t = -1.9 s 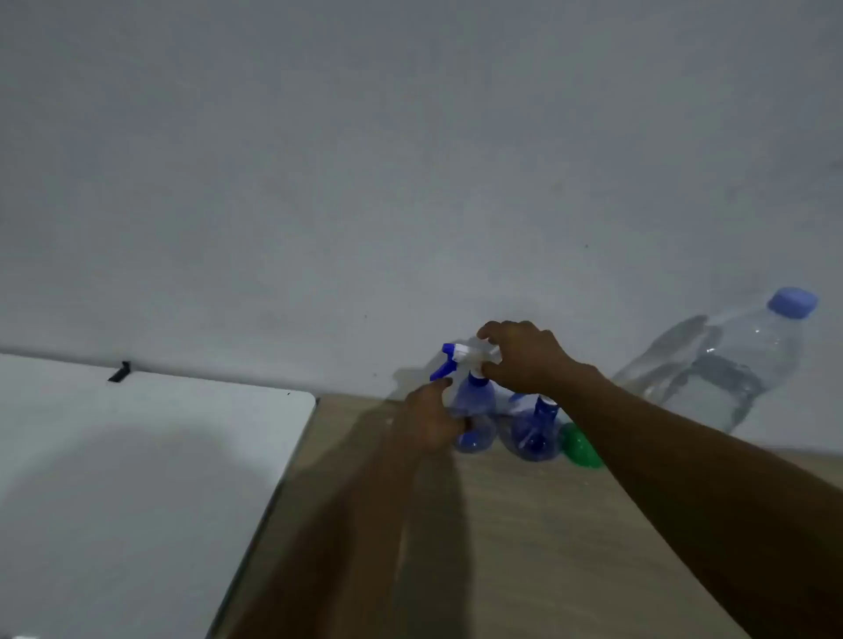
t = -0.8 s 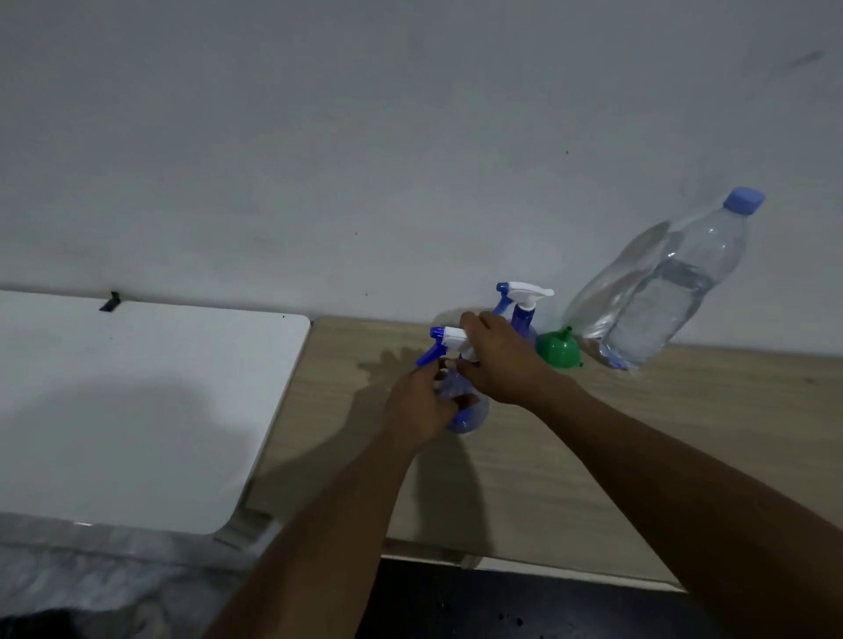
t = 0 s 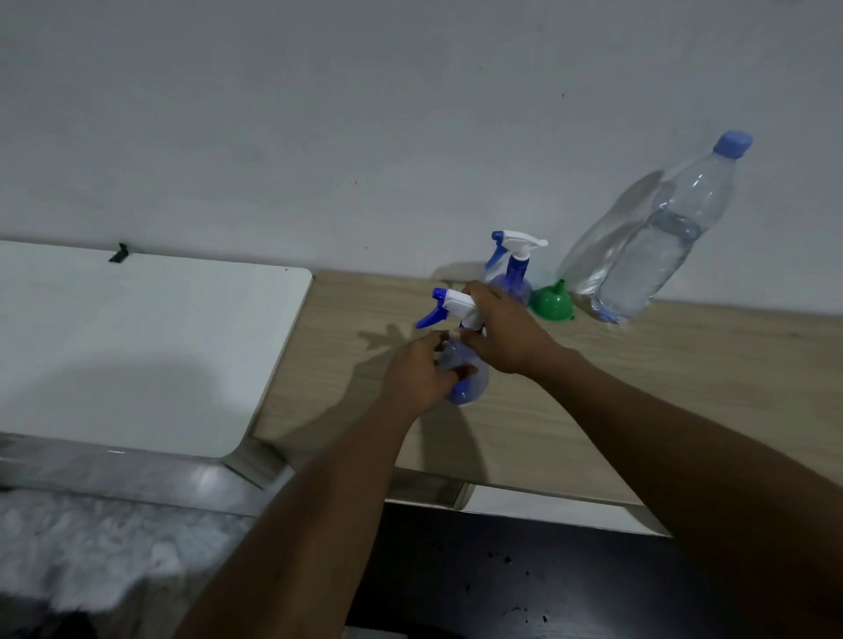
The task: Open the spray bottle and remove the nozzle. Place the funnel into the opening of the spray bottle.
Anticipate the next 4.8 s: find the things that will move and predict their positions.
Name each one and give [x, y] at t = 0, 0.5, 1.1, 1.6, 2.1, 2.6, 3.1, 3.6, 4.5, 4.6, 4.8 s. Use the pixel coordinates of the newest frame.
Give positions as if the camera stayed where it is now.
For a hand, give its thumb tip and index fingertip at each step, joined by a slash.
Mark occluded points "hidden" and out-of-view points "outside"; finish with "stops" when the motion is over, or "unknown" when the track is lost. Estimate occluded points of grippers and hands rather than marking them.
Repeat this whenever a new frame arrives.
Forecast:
white and blue spray nozzle with tube: [457, 303] [460, 303] [461, 303] [496, 257] [588, 299] [533, 374] stops
green funnel: [552, 302] [552, 302] [552, 302] [552, 302] [552, 302] [552, 302] [541, 329] [545, 317] [476, 291] [477, 294] [482, 305]
right hand: [454, 335]/[461, 299] [456, 342]/[461, 301] [460, 347]/[457, 298] [485, 281]/[490, 279] [585, 309]/[588, 312] [537, 352]/[547, 330] [548, 326]/[553, 301] [536, 311]/[553, 296] [474, 308]/[499, 281] [474, 318]/[500, 287] [475, 340]/[504, 287]

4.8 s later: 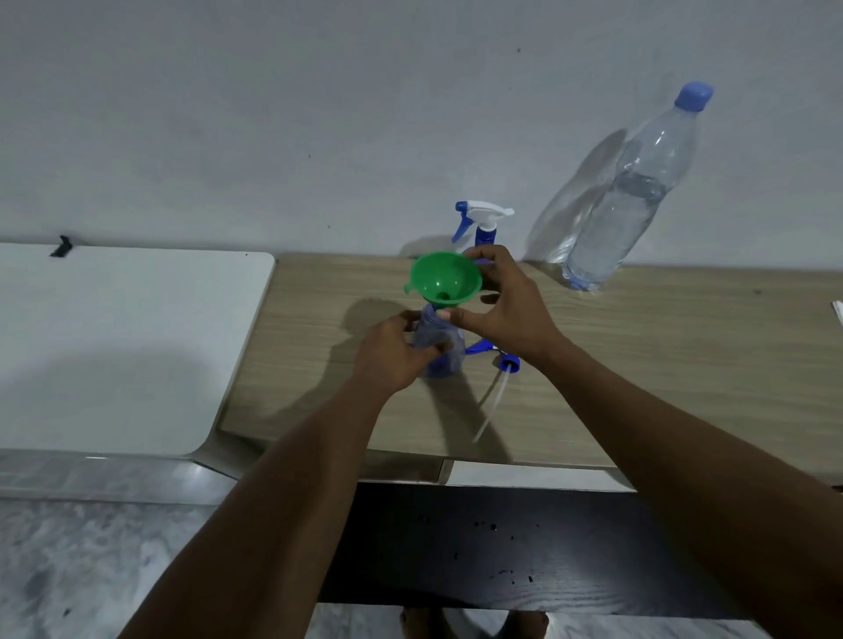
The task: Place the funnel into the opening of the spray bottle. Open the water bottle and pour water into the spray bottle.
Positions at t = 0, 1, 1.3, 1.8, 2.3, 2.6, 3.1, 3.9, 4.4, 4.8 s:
large clear water bottle: [632, 198] [632, 198] [632, 198] [645, 199] [662, 244] [653, 290] [615, 322] [615, 320] [616, 318] [621, 315]
blue bottle cap: [693, 96] [693, 96] [693, 96] [687, 102] [716, 137] [703, 176] [694, 203] [696, 206] [722, 174] [674, 324]
left hand: [447, 345]/[428, 320] [446, 349]/[412, 349] [525, 356]/[497, 371] [682, 210]/[629, 179] [708, 224]/[628, 190] [706, 275]/[615, 228] [671, 318]/[601, 255] [670, 317]/[603, 256] [670, 320]/[599, 254] [673, 325]/[604, 256]
right hand: [438, 316]/[467, 260] [524, 245]/[531, 245] [647, 198]/[646, 199] [672, 119]/[670, 92] [693, 151]/[698, 138] [676, 188]/[682, 172] [656, 212]/[697, 197] [672, 221]/[696, 215] [720, 191]/[695, 166] [669, 334]/[673, 321]

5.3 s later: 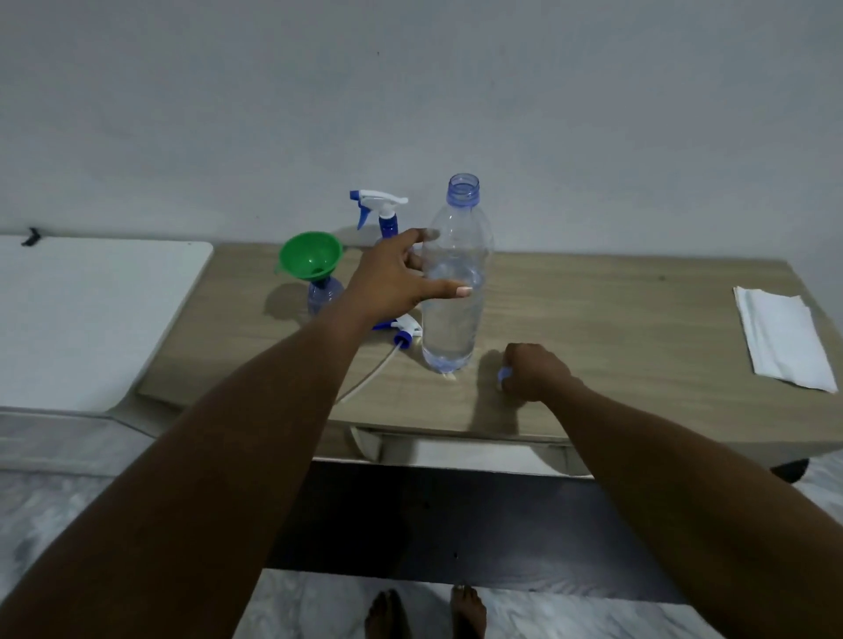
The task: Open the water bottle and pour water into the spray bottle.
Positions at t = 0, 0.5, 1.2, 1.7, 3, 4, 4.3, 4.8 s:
tapered blue spray bottle: [324, 296] [324, 296] [324, 296] [320, 313] stops
large clear water bottle: [454, 278] [456, 284] [431, 269] [430, 279] [415, 281] stops
left hand: [469, 291]/[440, 235] [456, 247]/[433, 243] [283, 323]/[269, 301] [328, 311]/[314, 285] stops
right hand: [502, 378]/[510, 368] [441, 306]/[449, 256] [415, 269]/[434, 236] [417, 288]/[429, 256] [410, 293]/[421, 263] [417, 293]/[426, 263] stops

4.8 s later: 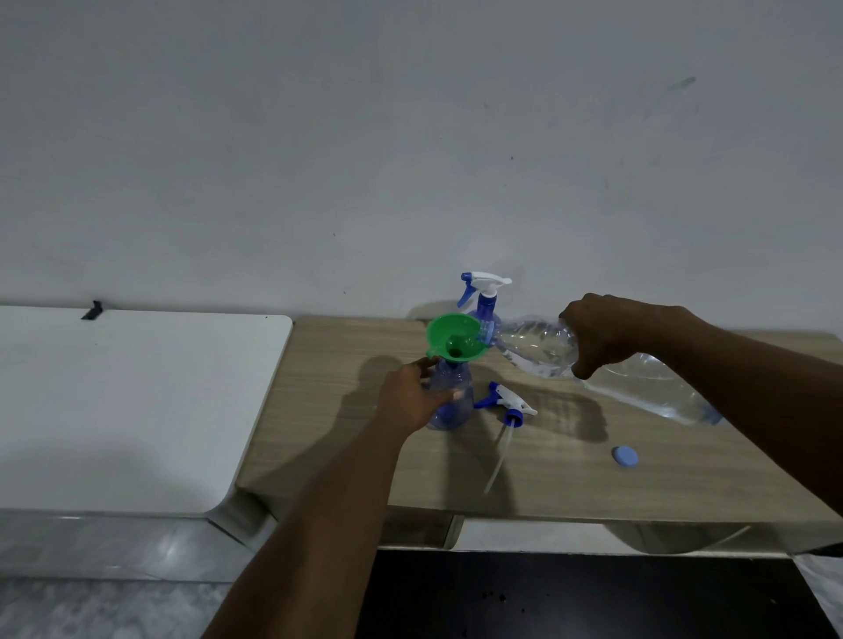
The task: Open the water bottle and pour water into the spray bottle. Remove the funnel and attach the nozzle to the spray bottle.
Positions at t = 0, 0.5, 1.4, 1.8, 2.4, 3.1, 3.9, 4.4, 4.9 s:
green funnel: [457, 337] [457, 337] [457, 337] [457, 337] [457, 337] [457, 337] [446, 334] [514, 366] [529, 433]
large clear water bottle: [595, 366] [596, 366] [596, 365] [596, 369] [597, 346] [613, 342] stops
right hand: [575, 377]/[577, 343] [572, 374]/[574, 337] [575, 373]/[577, 337] [570, 376]/[578, 348] [579, 346]/[604, 327] [569, 433]/[609, 411] [439, 363]/[442, 317] [509, 359]/[533, 356] [515, 449]/[543, 428]

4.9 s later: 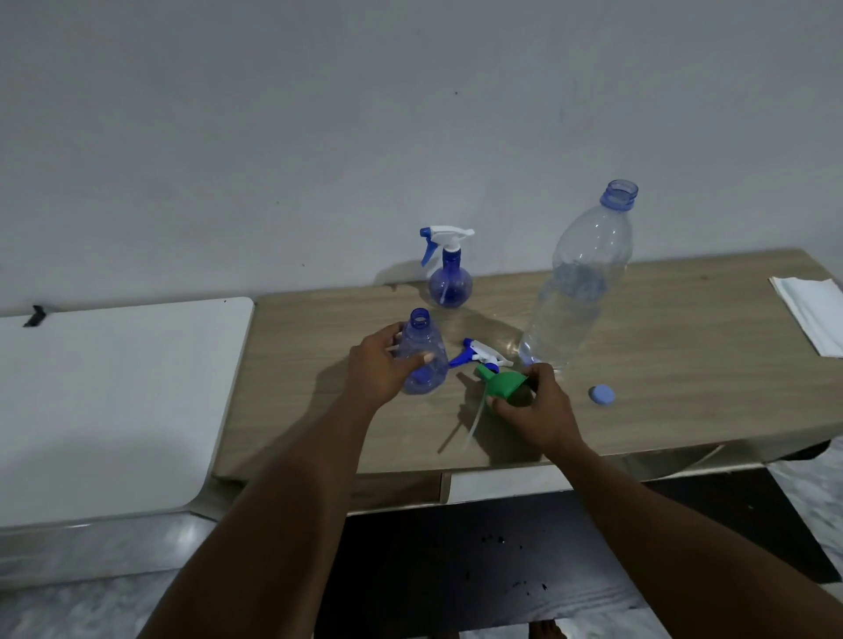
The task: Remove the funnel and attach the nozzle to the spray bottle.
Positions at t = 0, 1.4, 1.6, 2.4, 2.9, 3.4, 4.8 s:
white and blue spray nozzle with tube: [486, 354] [473, 332] [470, 273] [404, 255] [393, 301] [392, 298] [422, 283]
green funnel: [503, 385] [507, 401] stops
right hand: [490, 402]/[517, 379] [473, 343]/[482, 340] [470, 291]/[475, 282] [402, 273]/[410, 246] [403, 325]/[399, 297] [405, 324]/[399, 297] [409, 308]/[425, 290]

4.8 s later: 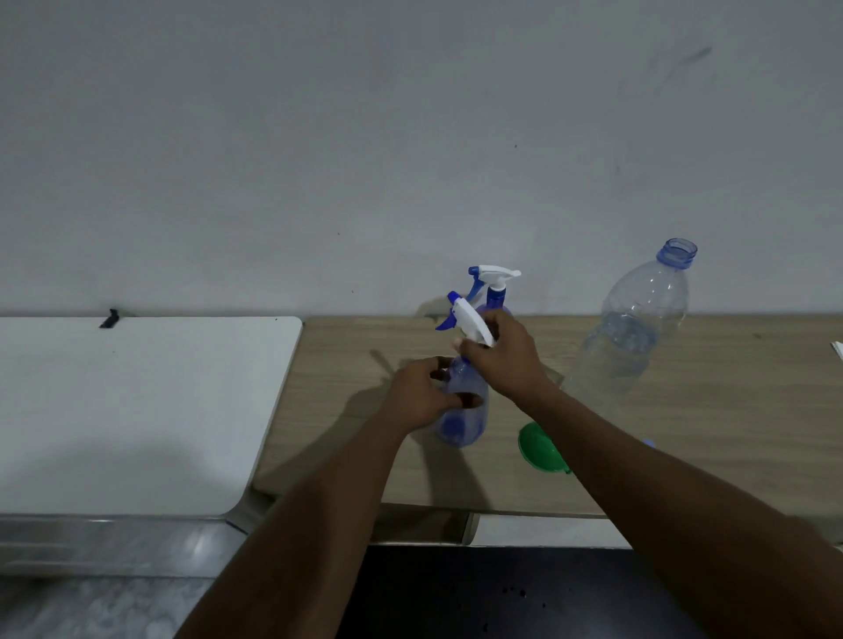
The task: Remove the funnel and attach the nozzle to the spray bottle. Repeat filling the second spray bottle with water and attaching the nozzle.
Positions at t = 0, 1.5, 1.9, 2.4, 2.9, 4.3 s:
tapered blue spray bottle: [462, 404] [453, 498] [427, 403] [418, 297] [421, 296] [423, 309]
white and blue spray nozzle with tube: [470, 320] [467, 391] [431, 314] [407, 240] [409, 242] [417, 254]
round blue spray bottle: [494, 300] [494, 300] [494, 300] [494, 300] [494, 300] [458, 411]
left hand: [481, 398]/[460, 367] [477, 452]/[458, 458] [451, 395]/[428, 373] [418, 310]/[413, 297] [432, 323]/[424, 288] [462, 429]/[453, 406]
right hand: [457, 343]/[473, 327] [465, 367]/[452, 392] [440, 323]/[449, 327] [428, 252]/[424, 246] [428, 251]/[426, 246] [451, 390]/[451, 365]

